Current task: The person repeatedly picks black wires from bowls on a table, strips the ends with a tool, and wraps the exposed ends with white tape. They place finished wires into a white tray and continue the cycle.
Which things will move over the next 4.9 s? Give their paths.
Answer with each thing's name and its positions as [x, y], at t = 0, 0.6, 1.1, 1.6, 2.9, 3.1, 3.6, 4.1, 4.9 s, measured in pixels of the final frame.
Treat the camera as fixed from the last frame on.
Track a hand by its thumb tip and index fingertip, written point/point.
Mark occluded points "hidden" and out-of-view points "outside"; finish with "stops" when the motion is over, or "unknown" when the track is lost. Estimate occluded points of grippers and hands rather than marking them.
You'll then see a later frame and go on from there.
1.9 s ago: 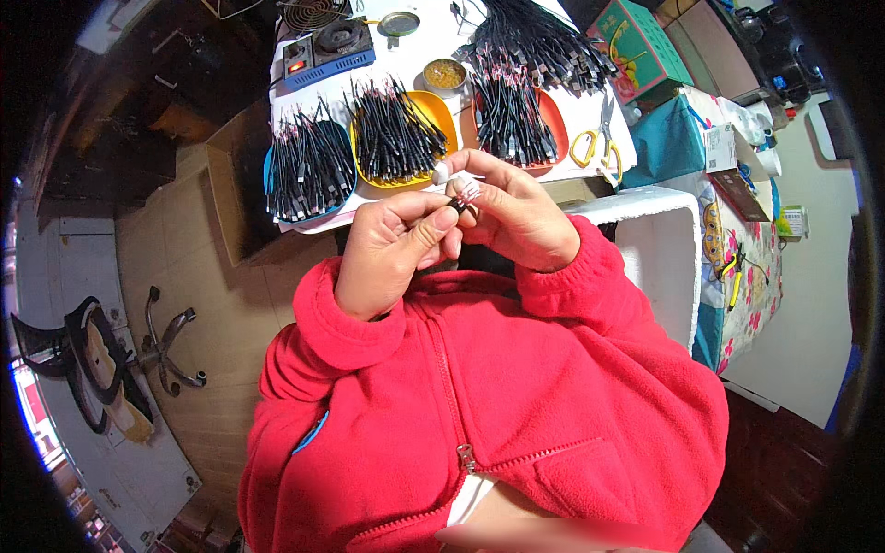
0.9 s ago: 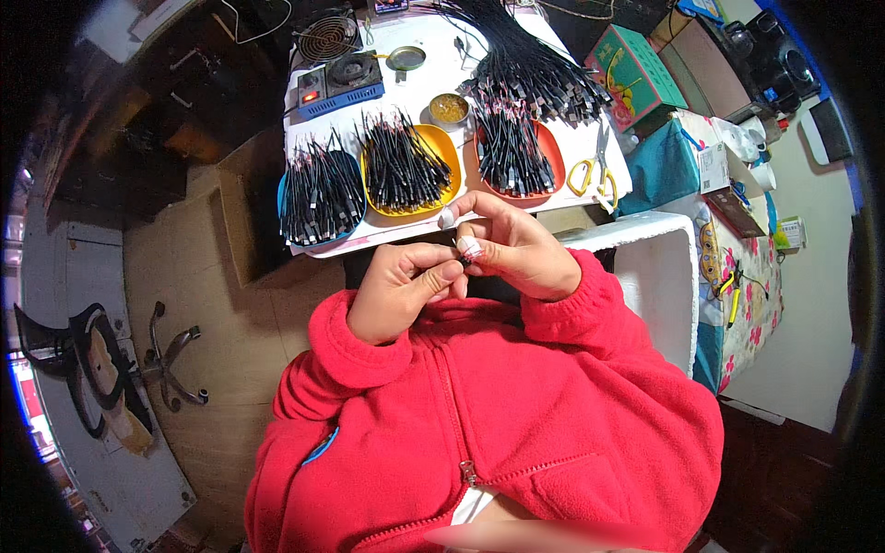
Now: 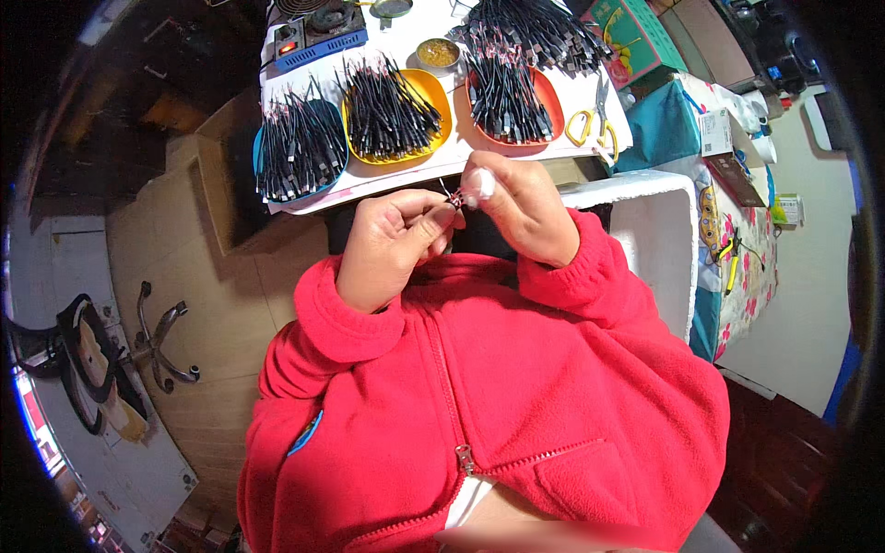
black multi-lead cable bundle: [455, 200] [461, 223] [473, 241] [471, 231] [457, 251] [444, 256] [444, 252] [455, 255] [452, 256]
left hand: [448, 211]/[458, 227] [450, 228]/[456, 250] [468, 247]/[468, 259] [462, 242]/[464, 243] [449, 256]/[456, 257] [432, 260]/[445, 252] [423, 253]/[440, 240] [442, 260]/[451, 250] [433, 256]/[450, 245]
right hand: [469, 179]/[478, 196] [502, 210]/[496, 184] [493, 243]/[496, 226] [497, 233]/[498, 213] [481, 254]/[477, 242] [500, 225]/[497, 217] [472, 251]/[468, 237] [473, 253]/[466, 243] [482, 253]/[476, 236]

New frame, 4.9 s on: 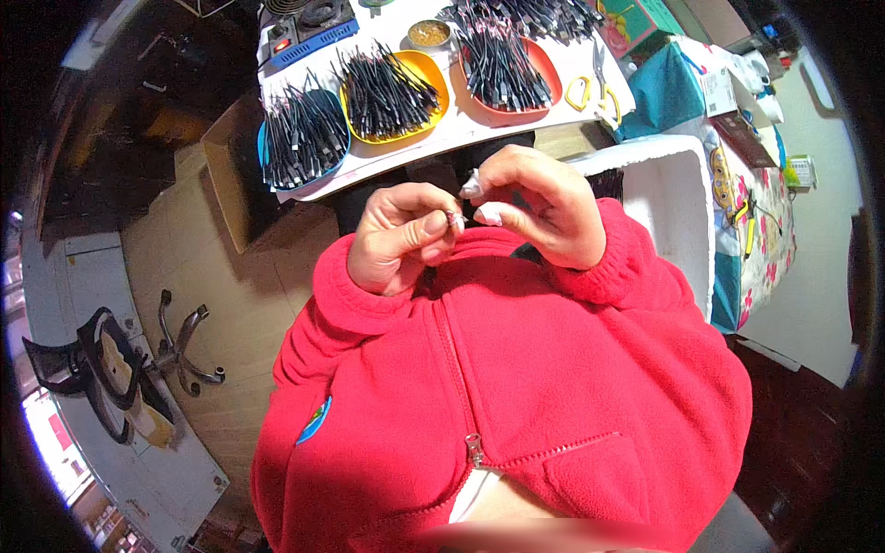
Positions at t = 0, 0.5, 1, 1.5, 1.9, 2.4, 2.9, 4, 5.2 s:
black multi-lead cable bundle: [455, 220] [474, 233] [466, 209] [380, 132] [361, 154] [367, 152] [363, 147] [324, 174] [523, 68]
left hand: [436, 221]/[452, 209] [457, 231]/[477, 224] [451, 221]/[463, 204] [413, 46]/[410, 43] [392, 40]/[390, 41] [395, 36]/[394, 38] [387, 28]/[383, 22] [299, 23]/[297, 22] [546, 72]/[539, 31]
right hand: [485, 214]/[477, 197] [490, 232]/[493, 219] [482, 208]/[481, 194] [462, 175]/[457, 178] [442, 210]/[434, 211] [442, 208]/[434, 212] [442, 208]/[434, 211] [442, 207]/[436, 212] [497, 185]/[478, 134]

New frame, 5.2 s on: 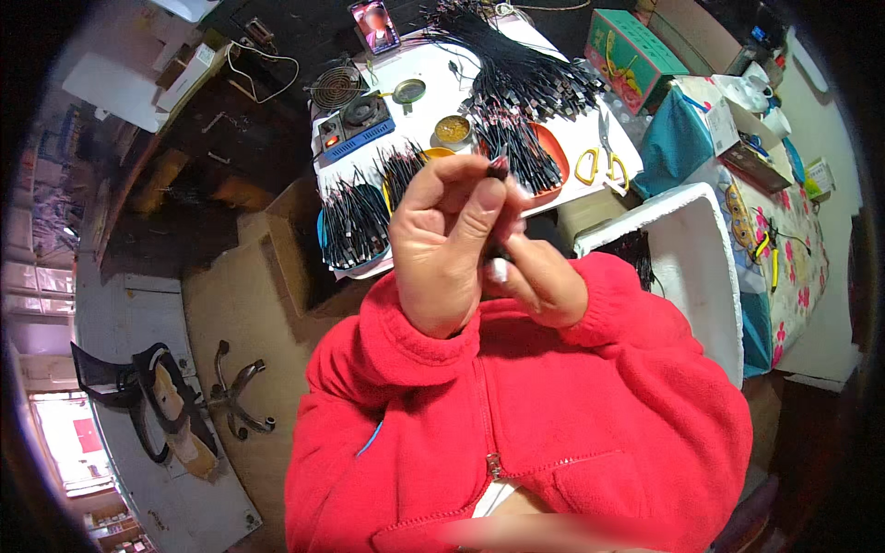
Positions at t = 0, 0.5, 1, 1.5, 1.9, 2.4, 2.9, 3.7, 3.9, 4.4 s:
black multi-lead cable bundle: [496, 180] [731, 252] hidden hidden hidden hidden hidden hidden hidden hidden
short black cable: hidden hidden hidden hidden [329, 193] [318, 195] [387, 223] [419, 239] [419, 227] [420, 228]
short black cable: hidden hidden hidden hidden [434, 165] [432, 141] [418, 218] hidden hidden hidden
left hand: [491, 195]/[492, 158] [455, 264]/[465, 253] [393, 249]/[394, 244] [364, 198]/[354, 208] [340, 199]/[345, 206] [318, 195]/[333, 188] [374, 206]/[384, 195] [409, 227]/[417, 215] [413, 231]/[421, 225] [415, 236]/[422, 230]
right hand: [494, 270]/[480, 230] [728, 296]/[717, 304] [626, 277]/[638, 285] [513, 232]/[528, 236] [440, 164]/[451, 166] [434, 144]/[439, 140] [427, 223]/[428, 218] [437, 207]/[433, 195] [430, 216]/[426, 207] [431, 222]/[434, 212]

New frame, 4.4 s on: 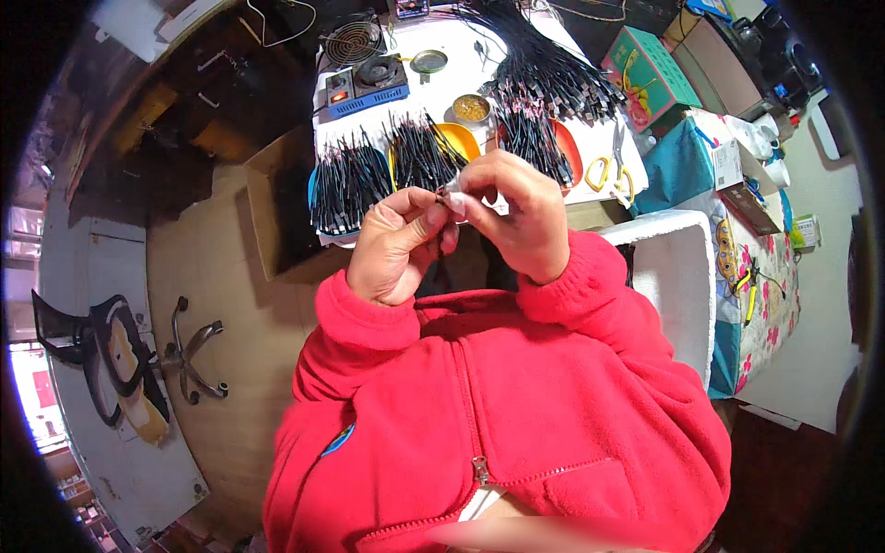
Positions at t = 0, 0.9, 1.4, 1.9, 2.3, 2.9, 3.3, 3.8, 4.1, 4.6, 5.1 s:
short black cable: [442, 202] [446, 213] [451, 220] [463, 229] [469, 230] [488, 224] [489, 205] [466, 173] [479, 156] [477, 171] [478, 183]
short black cable: hidden hidden hidden hidden hidden hidden hidden [559, 147] [532, 171] [483, 202] hidden
left hand: [435, 210]/[443, 205] [428, 217]/[442, 215] [436, 223]/[454, 224] [452, 236]/[466, 233] [457, 236]/[474, 235] [479, 235]/[488, 223] [485, 214]/[492, 203] [464, 174]/[473, 169] [474, 154]/[488, 146] [476, 170]/[485, 159] [478, 189]/[487, 181]
right hand: [456, 198]/[461, 187] [466, 203]/[458, 193] [469, 207]/[460, 202] [472, 219]/[462, 211] [477, 220]/[474, 213] [499, 202]/[486, 210] [509, 186]/[501, 178] [562, 143]/[568, 144] [539, 155]/[539, 157] [493, 195]/[495, 195] [491, 181]/[489, 176]

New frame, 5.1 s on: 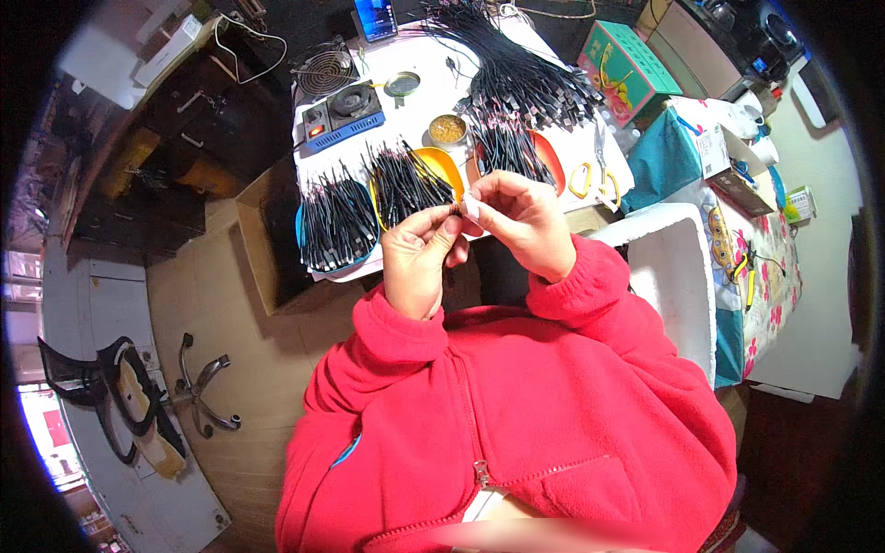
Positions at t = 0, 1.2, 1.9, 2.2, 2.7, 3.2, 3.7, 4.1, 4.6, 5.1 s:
short black cable: [456, 212] [457, 205] [438, 194] [441, 184] [384, 214] [477, 272] [437, 229] [450, 234] [458, 242] [456, 239]
long black USB cable: hidden hidden [506, 44] [519, 114] [425, 279] [487, 252] [463, 219] hidden hidden hidden
left hand: [457, 217]/[466, 208] [454, 212]/[464, 206] [435, 197]/[448, 201] [432, 164]/[452, 162] [381, 218]/[403, 216] [473, 277]/[485, 288] [434, 238]/[449, 230] [443, 239]/[453, 233] [452, 248]/[465, 242] [451, 246]/[463, 246]
right hand: [469, 209]/[467, 203] [510, 82]/[516, 80] [501, 44]/[516, 55] [517, 106]/[525, 119] [442, 292]/[449, 281] [476, 234]/[469, 231] [473, 226]/[469, 216] [465, 245]/[470, 225] [478, 247]/[481, 231] [493, 229]/[483, 212]

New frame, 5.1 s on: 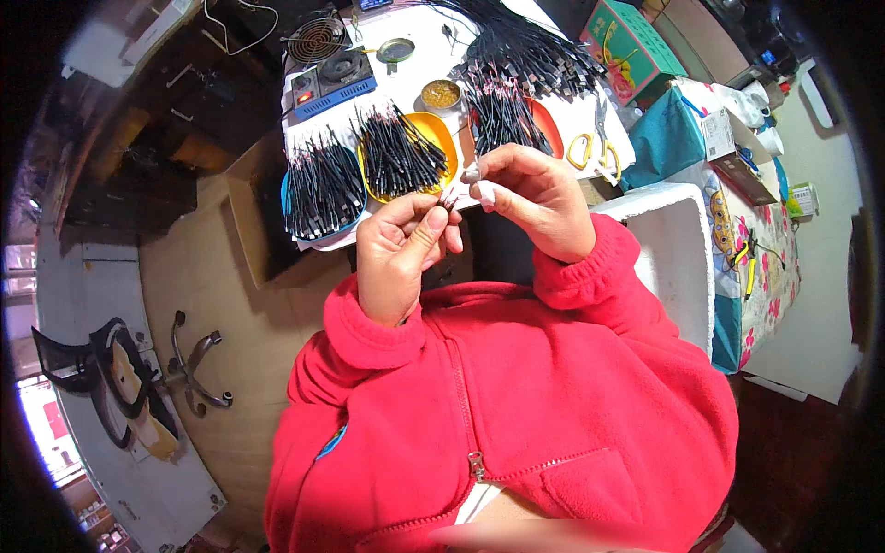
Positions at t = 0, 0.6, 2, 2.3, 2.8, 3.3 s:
short black cable: [445, 203] [450, 211] [462, 223] stops
left hand: [439, 210]/[452, 210] [444, 220]/[458, 214] [456, 231]/[471, 232] [457, 223]/[470, 224] [457, 234]/[466, 244] [450, 227]/[463, 221]
right hand: [485, 193]/[474, 174] [475, 198]/[458, 187] [468, 209]/[453, 198] [465, 202]/[454, 183] [467, 212]/[448, 198] [461, 208]/[453, 184]

